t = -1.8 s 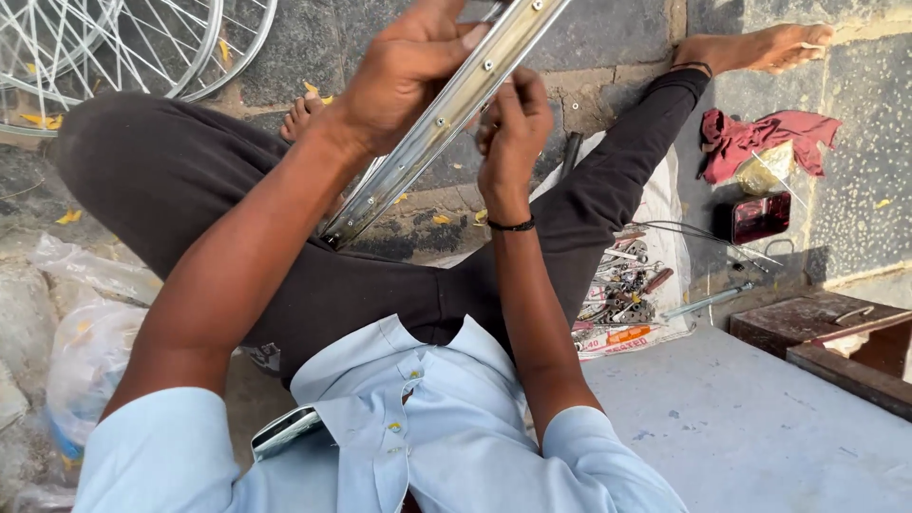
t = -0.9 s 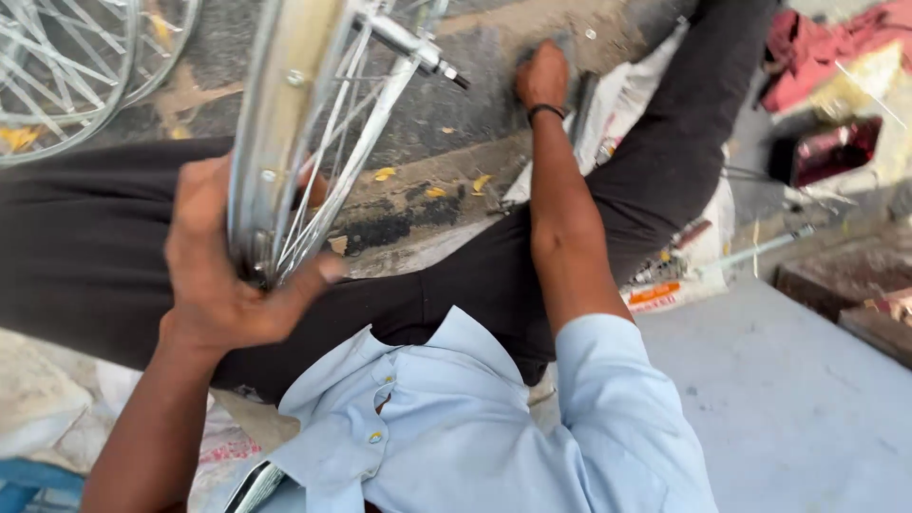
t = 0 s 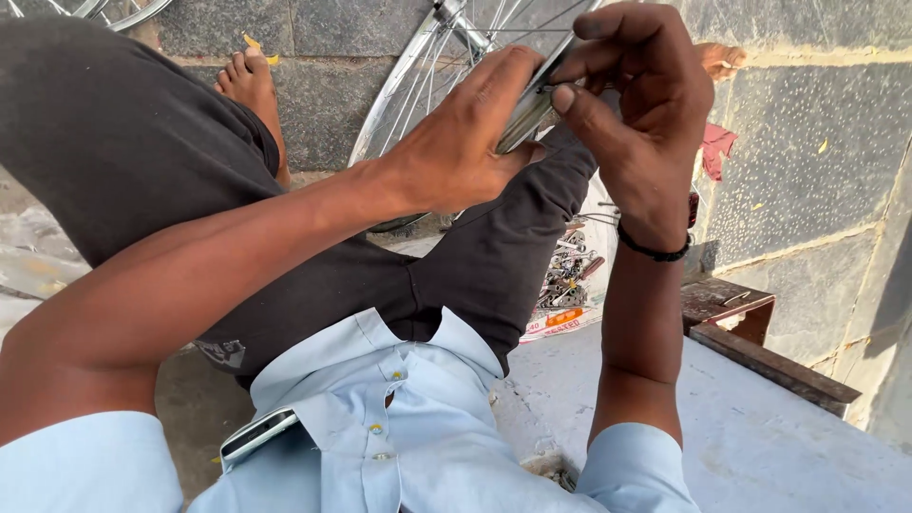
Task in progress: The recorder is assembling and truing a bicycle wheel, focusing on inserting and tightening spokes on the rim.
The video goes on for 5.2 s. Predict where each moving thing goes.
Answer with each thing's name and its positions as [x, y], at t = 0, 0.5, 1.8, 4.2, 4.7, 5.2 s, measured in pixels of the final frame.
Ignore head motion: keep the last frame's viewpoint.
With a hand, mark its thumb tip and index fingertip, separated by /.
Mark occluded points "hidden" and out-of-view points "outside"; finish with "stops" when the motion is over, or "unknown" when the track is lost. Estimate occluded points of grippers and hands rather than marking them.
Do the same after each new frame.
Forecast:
silver spoked bicycle wheel: [463, 71] [454, 79] [502, 120] hidden [515, 52] [451, 188]
round metal spoke wrench: [489, 143] [489, 143] [489, 143] [487, 159] [500, 144] [658, 128]
left hand: [545, 151]/[549, 67] [548, 155]/[552, 81] [461, 108]/[484, 92] unknown
right hand: [558, 87]/[595, 31] [555, 90]/[582, 41] [457, 103]/[434, 57] [481, 158]/[503, 155] [501, 133]/[500, 147] [693, 153]/[685, 133]

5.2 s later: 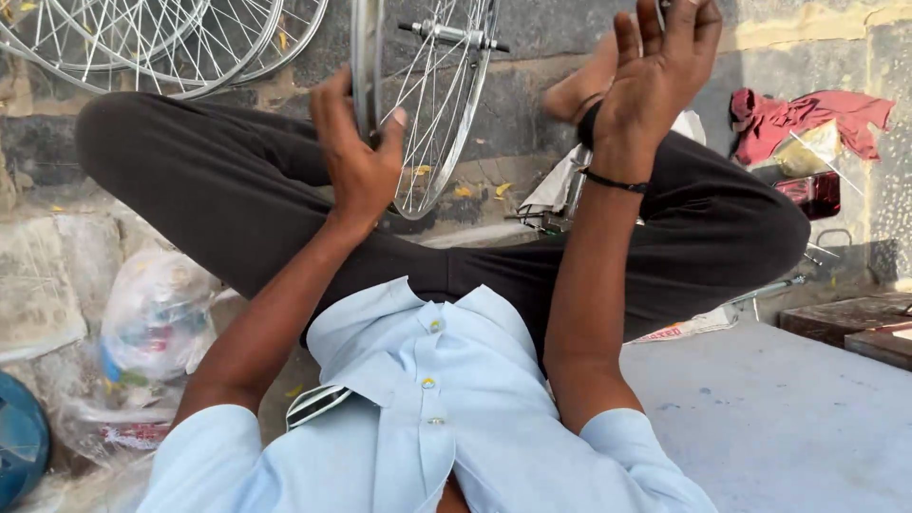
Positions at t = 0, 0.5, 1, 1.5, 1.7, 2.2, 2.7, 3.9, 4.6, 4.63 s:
silver spoked bicycle wheel: [425, 71] [397, 54] [363, 81] [342, 87] [335, 88] [361, 86] [358, 91] [362, 63] [360, 87] [359, 89]
round metal spoke wrench: [667, 7] [400, 81] [397, 99] [375, 104] [359, 95] [344, 94] [329, 93] [354, 24] [273, 51] [281, 44]
left hand: [397, 109]/[362, 73] [352, 104]/[359, 87] [304, 125]/[298, 90] [302, 110]/[291, 79] [293, 114]/[286, 81] [321, 105]/[307, 81] [287, 89]/[294, 91] [280, 48]/[284, 54] [252, 55]/[267, 75] [254, 57]/[269, 77]
right hand: [694, 11]/outside [394, 104]/[411, 65] [411, 89]/[397, 92] [367, 127]/[378, 71] [355, 122]/[359, 70] [351, 113]/[338, 86] [330, 116]/[329, 74] [348, 56]/[357, 27] [286, 75]/[294, 87] [288, 69]/[287, 75]

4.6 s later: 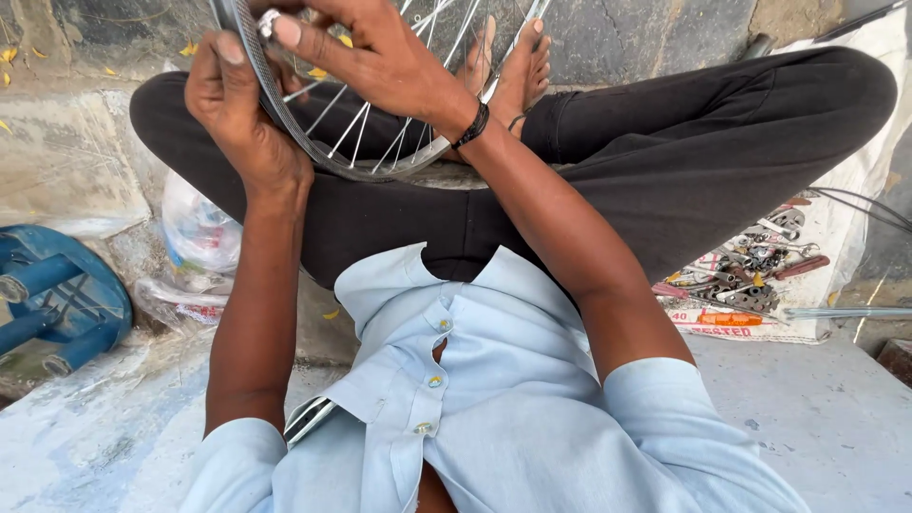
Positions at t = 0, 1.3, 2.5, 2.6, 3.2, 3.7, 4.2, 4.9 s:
round metal spoke wrench: [269, 24] [265, 46] [267, 32] [263, 40] [266, 42] [281, 60] [296, 80] [302, 73]
left hand: [230, 51]/[259, 64] [227, 50]/[255, 60] [213, 40]/[243, 48] [207, 44]/[239, 46] [223, 48]/[248, 57] [208, 4]/[231, 46] [263, 96]/[306, 90] [251, 79]/[270, 58]
right hand: [293, 35]/[298, 32] [283, 64]/[267, 29] [268, 61]/[276, 33] [295, 52]/[286, 37] [285, 73]/[260, 24] [302, 34]/[302, 23] [318, 97]/[290, 66] [326, 82]/[313, 38]

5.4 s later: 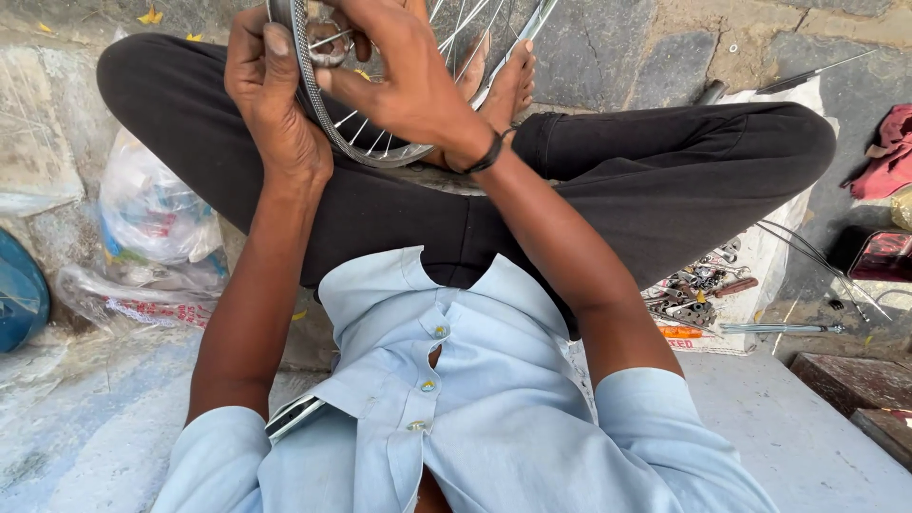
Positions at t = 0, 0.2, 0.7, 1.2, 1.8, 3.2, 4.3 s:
silver spoked bicycle wheel: [399, 74] [403, 76] [400, 83] [413, 73] [396, 70] [419, 70] [425, 66]
round metal spoke wrench: [328, 41] [336, 41] [330, 46] [343, 50] [370, 4] [331, 20] [346, 14]
left hand: [275, 38]/[295, 26] [286, 46]/[308, 35] [283, 49]/[302, 31] [292, 48]/[315, 48] outside/[292, 10] [293, 13]/[318, 4] [301, 23]/[315, 21]
right hand: [324, 74]/[318, 4] [363, 43]/[355, 11] [352, 79]/[350, 55] [339, 68]/outside [363, 22]/outside [337, 44]/[348, 21] [349, 39]/outside

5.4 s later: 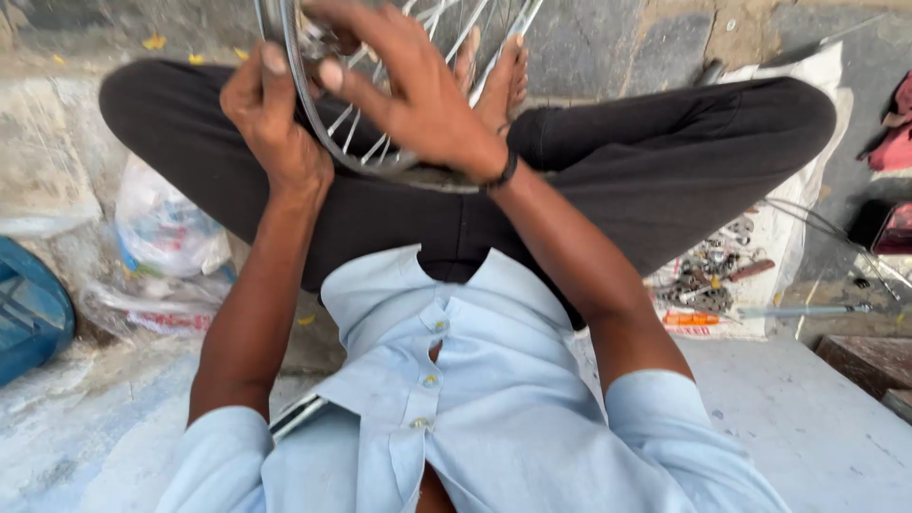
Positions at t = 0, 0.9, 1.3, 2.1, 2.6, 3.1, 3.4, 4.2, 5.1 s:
silver spoked bicycle wheel: [385, 78] [390, 62] [381, 67] [380, 69] [388, 61] [384, 56] [388, 57] [402, 52] [393, 64]
round metal spoke wrench: [316, 43] [317, 52] [303, 56] [280, 14] outside outside outside outside [310, 31]
left hand: [267, 43]/[306, 62] [265, 52]/[291, 54] [262, 52]/[285, 43] outside/[257, 17] outside/[246, 14] outside outside outside [270, 24]/[311, 54]
right hand: [326, 76]/[317, 8] [336, 57]/outside [329, 88]/[313, 50] [319, 41]/[333, 25] outside/[304, 13] [294, 7]/outside [293, 17]/outside [291, 2]/outside [335, 50]/[319, 24]

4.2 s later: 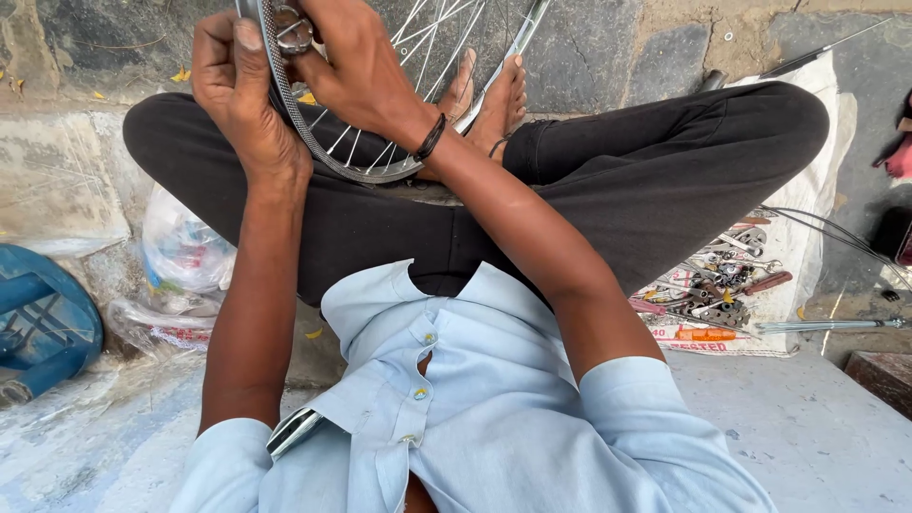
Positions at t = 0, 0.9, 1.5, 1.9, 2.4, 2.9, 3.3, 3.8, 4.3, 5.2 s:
silver spoked bicycle wheel: [392, 83] [384, 95] [378, 92] [382, 87] [379, 93] [376, 92] [375, 91] [386, 90] stops
round metal spoke wrench: [291, 33] [303, 69] [299, 69] [316, 53] [308, 64] [339, 28] [287, 38] [294, 33] [291, 30] [306, 44]
left hand: [245, 36]/[260, 43] [269, 64]/[309, 88] [260, 72]/[278, 63] [260, 60]/[286, 56] [259, 65]/[282, 64] [238, 6]/[275, 44] [244, 56]/[267, 73] [248, 47]/[276, 40] [235, 31]/[270, 35] [261, 43]/[278, 41]
right hand: [292, 43]/outside [325, 84]/[312, 63] [330, 99]/[318, 76] [342, 56]/[321, 7] [316, 94]/[298, 36] [338, 48]/[346, 37] [306, 68]/[298, 42] [317, 92]/[311, 47] [291, 59]/[291, 4] [317, 58]/[315, 12]

